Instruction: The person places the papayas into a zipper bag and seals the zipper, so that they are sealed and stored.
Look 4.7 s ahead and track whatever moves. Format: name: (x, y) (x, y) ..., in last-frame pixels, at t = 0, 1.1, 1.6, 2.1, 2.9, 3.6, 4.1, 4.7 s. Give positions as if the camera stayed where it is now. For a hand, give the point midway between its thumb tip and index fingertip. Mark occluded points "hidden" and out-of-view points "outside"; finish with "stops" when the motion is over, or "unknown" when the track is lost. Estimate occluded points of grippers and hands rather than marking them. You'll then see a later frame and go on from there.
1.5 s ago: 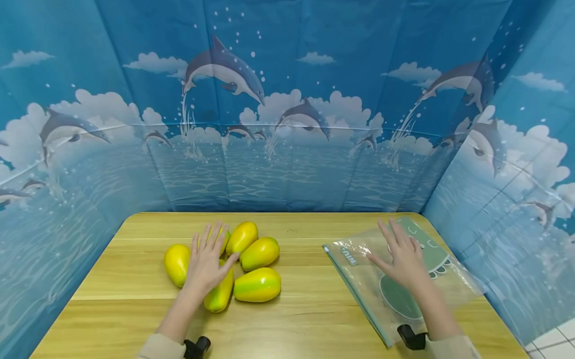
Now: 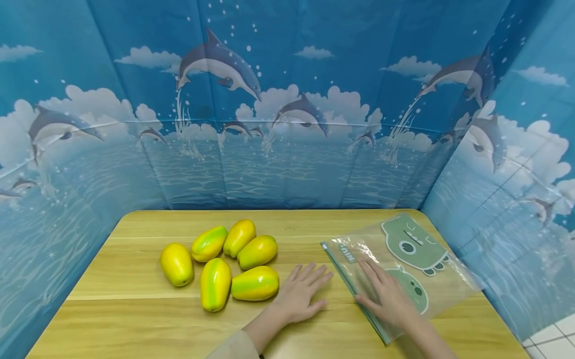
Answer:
left hand: (339, 286) (353, 290) unknown
right hand: (366, 277) (358, 289) (362, 292) (368, 299) (371, 300) (380, 297) (382, 303) (388, 300)

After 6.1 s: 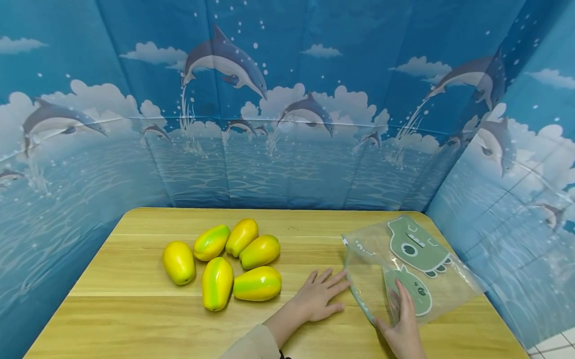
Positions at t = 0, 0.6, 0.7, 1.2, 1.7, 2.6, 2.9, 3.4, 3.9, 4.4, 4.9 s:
yellow papaya: (180, 262) (180, 262) (180, 262) (180, 262) (180, 262) (177, 262) (176, 262) (174, 262) (173, 259) (183, 249) (207, 243)
left hand: (357, 292) (312, 264) (301, 260) (235, 253) (193, 260) (187, 266) (184, 267) (181, 268) (178, 265) (187, 256) (211, 251)

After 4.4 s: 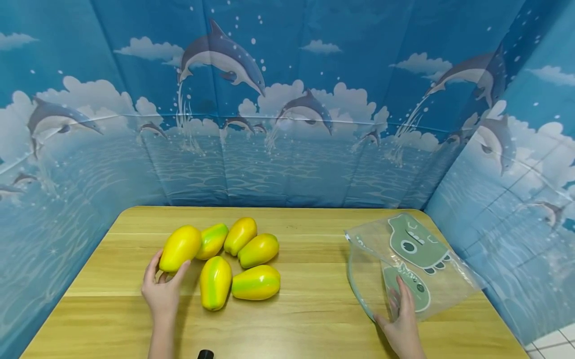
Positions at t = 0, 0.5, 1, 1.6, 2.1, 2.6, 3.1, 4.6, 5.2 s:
yellow papaya: (181, 248) (206, 243) (243, 242) (292, 251) (324, 259) (345, 270) (354, 273) (369, 275) (371, 272)
left hand: (185, 256) (210, 250) (247, 248) (296, 255) (327, 262) (350, 272) (360, 275) (369, 273) (370, 273)

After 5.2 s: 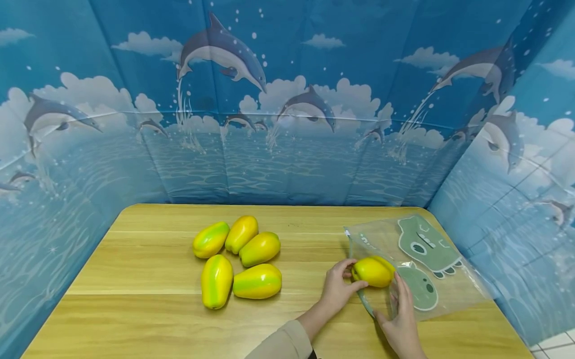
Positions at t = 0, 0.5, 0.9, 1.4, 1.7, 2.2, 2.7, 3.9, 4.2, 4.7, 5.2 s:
yellow papaya: (374, 271) (377, 271) (380, 270) (382, 269) stops
left hand: (373, 272) (374, 270) (377, 271) (379, 270) (381, 271) (383, 270) (380, 270) (339, 259) (313, 263) (279, 269) (248, 279)

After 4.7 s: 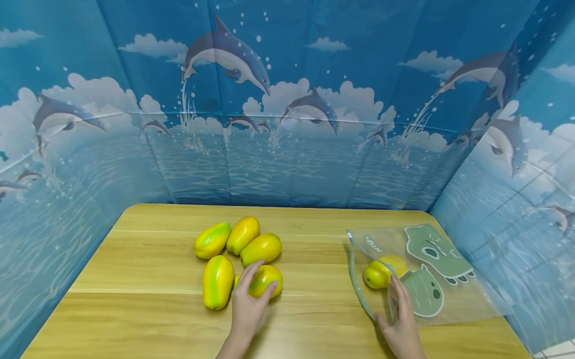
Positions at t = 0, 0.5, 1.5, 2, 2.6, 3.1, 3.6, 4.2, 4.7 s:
yellow papaya with green stripe: (217, 282) (217, 282) (217, 282) (217, 282) (216, 282) (213, 278) (225, 266) (273, 258) (319, 265)
left hand: (280, 271) (249, 280) (225, 297) (224, 294) (219, 289) (216, 286) (229, 274) (276, 268) (322, 273)

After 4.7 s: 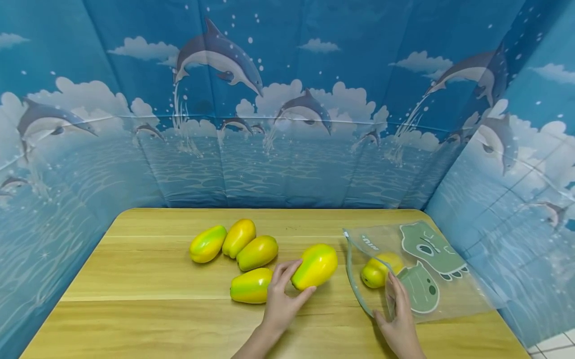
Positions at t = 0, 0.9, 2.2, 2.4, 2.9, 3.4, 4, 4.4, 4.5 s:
yellow papaya with green stripe: (315, 266) (342, 272) (365, 279) (367, 279) (369, 278) (372, 279) (376, 278) stops
left hand: (319, 274) (347, 274) (370, 279) (372, 278) (372, 279) (373, 278) (378, 278) stops

